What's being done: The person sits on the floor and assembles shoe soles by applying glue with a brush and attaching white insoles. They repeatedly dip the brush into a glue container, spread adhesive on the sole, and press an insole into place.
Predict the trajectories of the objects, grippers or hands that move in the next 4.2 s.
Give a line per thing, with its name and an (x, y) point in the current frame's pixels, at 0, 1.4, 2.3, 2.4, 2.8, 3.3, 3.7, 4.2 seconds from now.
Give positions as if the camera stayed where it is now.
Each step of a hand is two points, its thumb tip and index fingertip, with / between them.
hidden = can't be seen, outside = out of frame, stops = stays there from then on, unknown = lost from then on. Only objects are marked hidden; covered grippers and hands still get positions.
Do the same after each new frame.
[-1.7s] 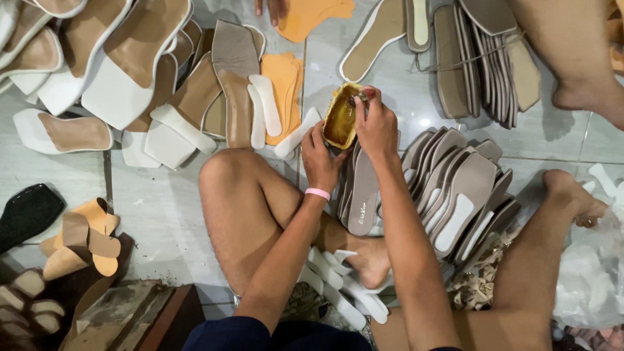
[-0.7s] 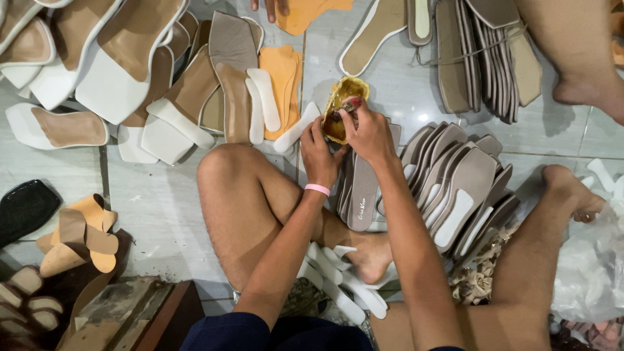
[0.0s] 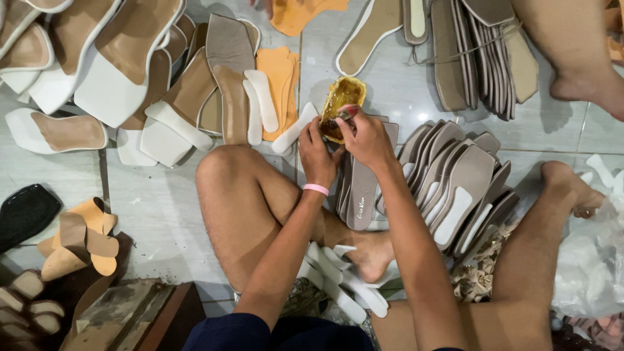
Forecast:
yellow glue container: (342, 107) (347, 121) stops
red-tipped glue brush: (344, 114) (397, 199) (385, 226) (398, 211) (379, 208) (374, 239) (388, 196) (372, 242)
left hand: (341, 149)/(318, 117) (358, 177)/(371, 162) stops
right hand: (340, 121)/(342, 111) (396, 203)/(400, 194) (387, 227)/(383, 219) (397, 213)/(397, 206) (386, 209)/(384, 199) (383, 242)/(378, 230) (388, 199)/(390, 189) (379, 241)/(373, 234)

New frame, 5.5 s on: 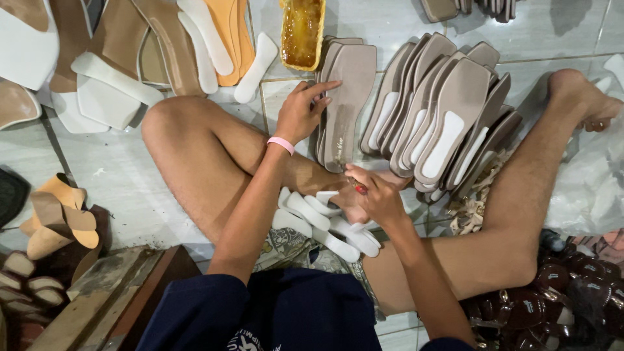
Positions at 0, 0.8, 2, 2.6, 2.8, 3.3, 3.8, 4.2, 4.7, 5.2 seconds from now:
red-tipped glue brush: (354, 182) (355, 123) (358, 181) (349, 161) (347, 182) (353, 129) (363, 118) (364, 120) (378, 125) (327, 62)
left hand: (327, 101)/(338, 81) (327, 104)/(337, 84) (327, 104)/(337, 85) (328, 106)/(337, 86) (328, 105)/(337, 86) (327, 106)/(337, 87) (328, 105)/(337, 86) (327, 104)/(337, 86) (326, 107)/(335, 89) (319, 121)/(321, 118)
right hand: (362, 180)/(352, 170) (357, 124)/(355, 113) (366, 184)/(357, 173) (358, 163)/(351, 154) (358, 182)/(347, 173) (355, 132)/(352, 120) (365, 120)/(365, 110) (367, 123)/(364, 112) (376, 128)/(385, 115) (341, 55)/(361, 39)

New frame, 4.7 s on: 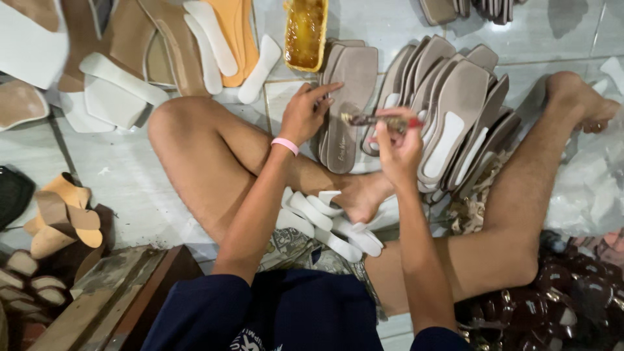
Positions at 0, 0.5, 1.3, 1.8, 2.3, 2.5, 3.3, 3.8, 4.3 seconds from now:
red-tipped glue brush: (381, 121) (330, 59) stops
white foam insole pad: hidden hidden hidden (374, 224) (350, 187) (347, 184) (347, 136) (354, 140) (350, 138)
left hand: (328, 103)/(338, 84) (321, 116)/(323, 114) (327, 117)/(324, 116) (327, 128)/(324, 126) (332, 129)/(330, 123) (344, 162)/(347, 153) (348, 118)/(350, 106) (357, 124)/(360, 112) (353, 121)/(357, 108)
right hand: (379, 122)/(389, 110) (344, 50)/(364, 35) (360, 196)/(359, 186) (320, 226)/(321, 211) (348, 204)/(347, 197) (348, 200)/(349, 188) (350, 165)/(361, 149) (349, 164)/(355, 168) (348, 164)/(358, 167)

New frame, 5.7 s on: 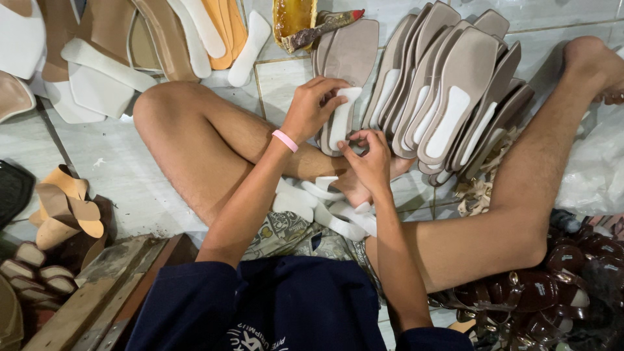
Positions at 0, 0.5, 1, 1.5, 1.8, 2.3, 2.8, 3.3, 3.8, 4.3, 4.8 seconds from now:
left hand: (345, 101)/(347, 86) (340, 97)/(341, 78) (337, 97)/(328, 71) (340, 98)/(334, 78) (336, 100)/(332, 80) (332, 114)/(329, 90) (334, 119)/(334, 93) (333, 117)/(336, 97) (333, 117)/(337, 100) (333, 114)/(337, 96) (336, 113)/(341, 84)
right hand: (339, 145)/(353, 140) (339, 144)/(353, 137) (339, 143)/(355, 131) (339, 143)/(349, 123) (345, 143)/(351, 122) (344, 148)/(348, 123) (342, 149)/(348, 120) (341, 148)/(347, 121) (340, 147)/(345, 121) (341, 145)/(345, 118) (341, 143)/(345, 116)

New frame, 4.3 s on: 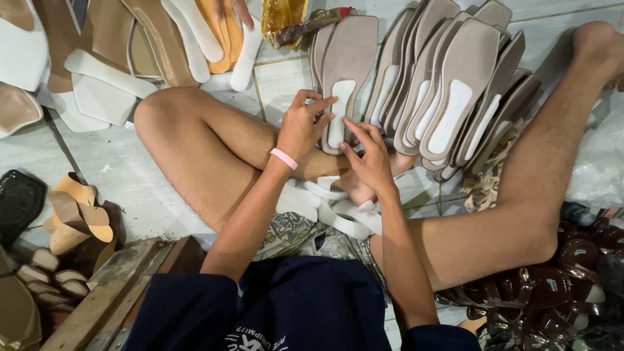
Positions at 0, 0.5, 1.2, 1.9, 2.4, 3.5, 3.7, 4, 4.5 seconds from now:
taupe shoe sole: (345, 82) (345, 82) (345, 82) (346, 89) (347, 93) stops
white foam insole pad: (338, 114) (339, 111) (342, 110) (342, 121) (341, 125) stops
left hand: (332, 116)/(335, 97) (335, 115)/(339, 86) (332, 121)/(335, 82) (338, 110)/(320, 90) (347, 101)/(342, 92) (348, 102)/(346, 95) (348, 100)/(346, 92) (352, 105)/(350, 97) (353, 102)/(351, 94)
right hand: (341, 146)/(344, 119) (341, 144)/(344, 117) (343, 143)/(359, 110) (344, 150)/(356, 121) (342, 153)/(355, 124) stops

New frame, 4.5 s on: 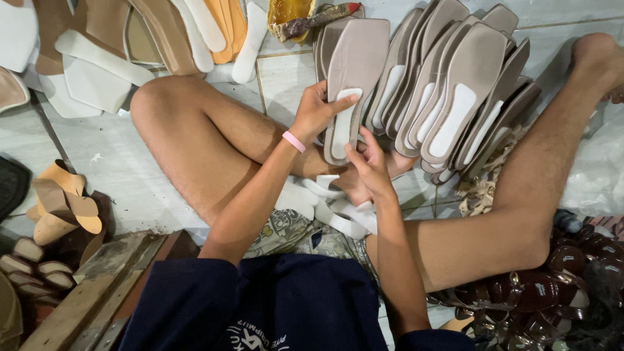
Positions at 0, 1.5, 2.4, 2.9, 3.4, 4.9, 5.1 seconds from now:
left hand: (355, 98)/(353, 90) (355, 100)/(354, 96) (357, 103)/(353, 95) (356, 103)/(353, 96) (353, 97)/(353, 95) (358, 117)/(356, 98) (358, 117)/(356, 99)

